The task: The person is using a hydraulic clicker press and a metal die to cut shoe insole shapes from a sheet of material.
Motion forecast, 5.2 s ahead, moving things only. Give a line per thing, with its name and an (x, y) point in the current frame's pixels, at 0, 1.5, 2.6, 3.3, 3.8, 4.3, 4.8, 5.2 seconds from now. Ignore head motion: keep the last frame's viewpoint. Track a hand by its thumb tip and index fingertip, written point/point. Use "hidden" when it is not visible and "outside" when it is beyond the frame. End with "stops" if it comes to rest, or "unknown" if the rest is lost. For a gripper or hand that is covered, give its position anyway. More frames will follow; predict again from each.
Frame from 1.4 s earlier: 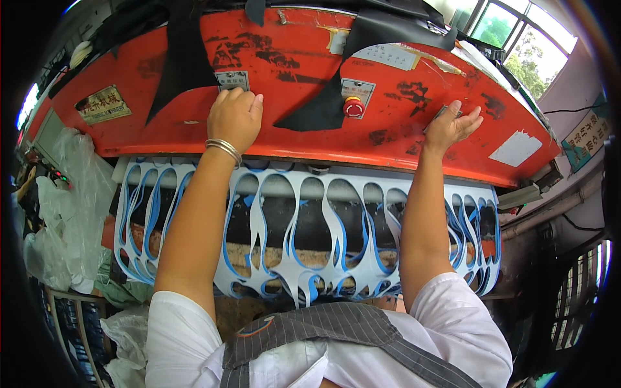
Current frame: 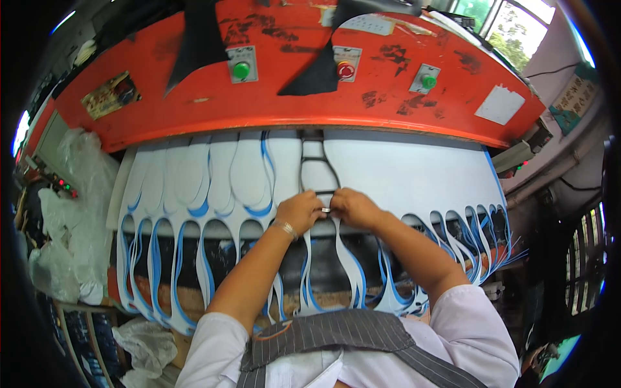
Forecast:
metal insole-shaped cutting die: (318, 175) (381, 171) (354, 169) hidden hidden (365, 156) (350, 168) (351, 162)
white and blue layered material sheet: (310, 209) (310, 209) (334, 210) (366, 203) (361, 229) (350, 209) (315, 209) (315, 209)
left hand: (323, 215)/(319, 210) (323, 153)/(319, 140) (325, 152)/(323, 148) (243, 108)/(241, 125) (357, 257)/(350, 264) (354, 266)/(343, 274) (368, 208)/(359, 209) (367, 198)/(362, 198)
right hand: (334, 214)/(334, 208) (386, 187)/(391, 158) (360, 210)/(362, 182) (454, 112)/(459, 117) (420, 247)/(435, 240) (441, 244)/(443, 243) (353, 175)/(337, 168) (350, 170)/(338, 166)

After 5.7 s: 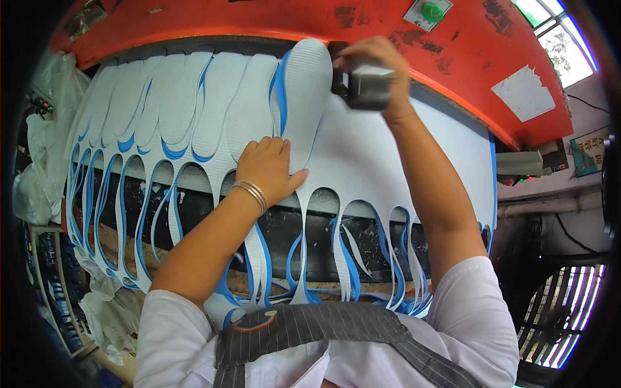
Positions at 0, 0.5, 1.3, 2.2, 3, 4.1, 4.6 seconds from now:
metal insole-shaped cutting die: (363, 82) (353, 134) (338, 131) hidden (348, 125) (335, 132) (445, 111)
white and blue layered material sheet: (272, 179) (272, 179) (277, 175) (241, 240) (284, 197) (288, 180) (288, 180)
left hand: (304, 174)/(285, 147) (315, 117)/(317, 97) (304, 138)/(309, 114) (130, 135)/(134, 159) (242, 261)/(229, 269) (340, 194)/(340, 173) (341, 179)/(326, 158)
right hand: (348, 69)/(345, 60) (357, 101)/(372, 94) (336, 192)/(350, 159) (420, 171)/(432, 172) (326, 312)/(356, 264) (316, 139)/(311, 127) (456, 88)/(459, 83)

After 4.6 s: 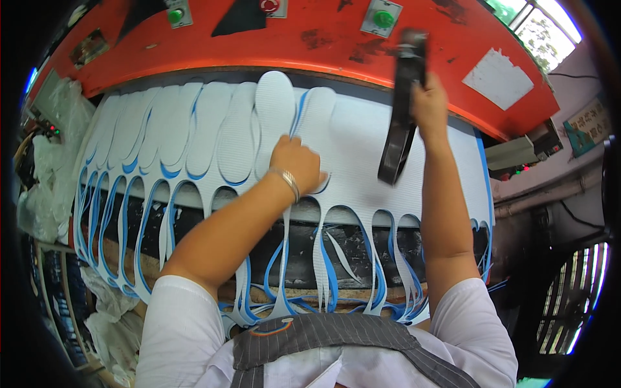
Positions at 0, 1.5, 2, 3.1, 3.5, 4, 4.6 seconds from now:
metal insole-shaped cutting die: (404, 107) (345, 147) (345, 147) (345, 147) (345, 129) (346, 142) (390, 138)
left hand: (318, 181)/(304, 165) (132, 83)/(127, 72) (170, 80)/(151, 60) (355, 193)/(340, 186) (350, 180)/(347, 177) (361, 194)/(357, 186) (365, 157)/(356, 144)
right hand: (405, 80)/(408, 78) (362, 123)/(394, 85) (394, 154)/(409, 156) (388, 210)/(388, 193) (360, 179)/(366, 171) (338, 147)/(329, 144) (393, 109)/(397, 105)

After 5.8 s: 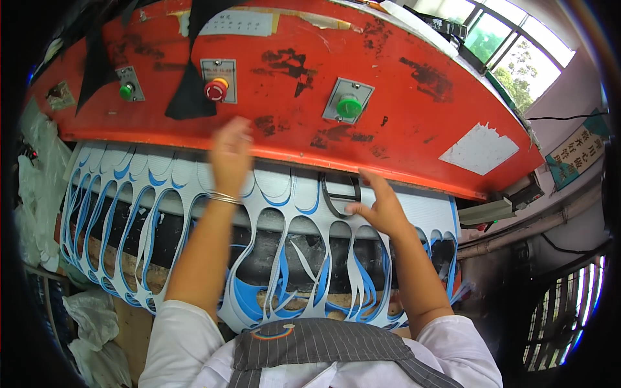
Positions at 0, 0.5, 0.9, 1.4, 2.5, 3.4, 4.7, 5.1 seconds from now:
metal insole-shaped cutting die: (341, 192) (359, 181) (371, 172) (388, 161) (398, 170) (380, 196) hidden hidden
white and blue layered material sheet: (247, 211) (277, 248) (355, 268) (350, 220) (296, 222) (293, 229) (286, 230) (291, 234)
left hand: (246, 135)/(244, 122) (130, 105)/(104, 95) (350, 286)/(332, 281) (345, 285)/(314, 292) (365, 236)/(343, 208) (351, 174)/(353, 160) (216, 177)/(223, 161) (355, 257)/(340, 255)
right hand: (346, 209)/(362, 171) (366, 186)/(382, 180) (376, 276)/(380, 271) (374, 276)/(377, 270) (399, 147)/(400, 141) (374, 252)/(385, 214) (385, 220)/(399, 219) (375, 254)/(380, 256)

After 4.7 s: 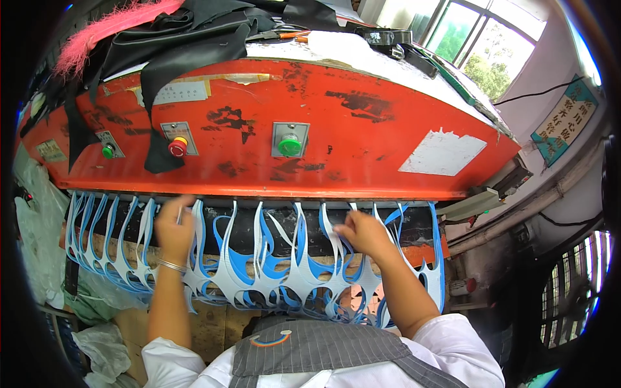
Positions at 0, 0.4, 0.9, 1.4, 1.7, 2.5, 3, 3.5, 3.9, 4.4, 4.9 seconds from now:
metal insole-shaped cutting die: hidden hidden (329, 198) (335, 196) (337, 189) (364, 187) (363, 188) (364, 206) hidden hidden hidden
white and blue layered material sheet: (247, 247) (255, 250) (265, 236) (283, 227) (283, 227) (283, 227) (292, 224) (246, 231) (240, 237) (240, 237) (295, 265)
left hand: (186, 212)/(189, 198) (315, 264)/(302, 263) (310, 256)/(300, 249) (339, 242)/(334, 239) (342, 229)/(337, 226) (340, 205)/(339, 193) (336, 215)/(340, 202) (311, 192)/(311, 178) (93, 148)/(74, 141) (246, 263)/(258, 248) (366, 298)/(351, 301)
right hand: (336, 229)/(351, 227) (333, 260)/(341, 260) (346, 282)/(339, 267) (341, 210)/(319, 201) (326, 197)/(318, 196) (365, 163)/(367, 164) (367, 241)/(371, 210) (374, 242)/(378, 203) (274, 142)/(293, 115) (355, 287)/(367, 273) (365, 317)/(372, 297)

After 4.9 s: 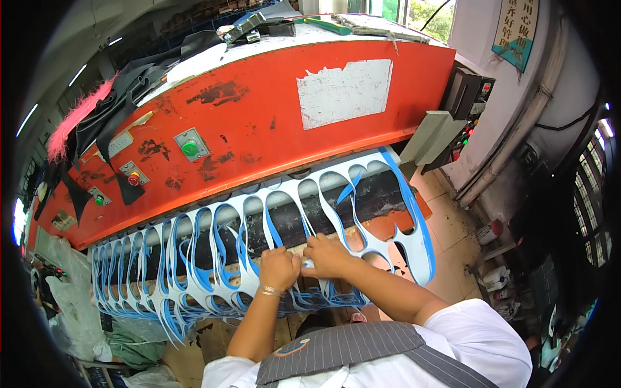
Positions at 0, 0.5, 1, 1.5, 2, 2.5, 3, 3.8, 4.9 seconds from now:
metal insole-shaped cutting die: hidden (286, 160) (292, 159) (311, 141) (313, 152) (314, 163) (309, 169) hidden (314, 144)
white and blue layered material sheet: (247, 242) (248, 216) (248, 216) (248, 216) (248, 216) (258, 218) (242, 226) (236, 216) (236, 216)
left hand: (297, 256)/(291, 261) (299, 186)/(294, 186) (300, 182)/(278, 170) (309, 161)/(304, 151) (294, 159)/(290, 149) (293, 161)/(292, 151) (293, 171)/(290, 168) (120, 194)/(112, 184) (316, 197)/(309, 199)
right hand: (302, 273)/(310, 256) (292, 168)/(279, 155) (280, 169)/(279, 166) (314, 130)/(318, 129) (324, 176)/(323, 154) unknown

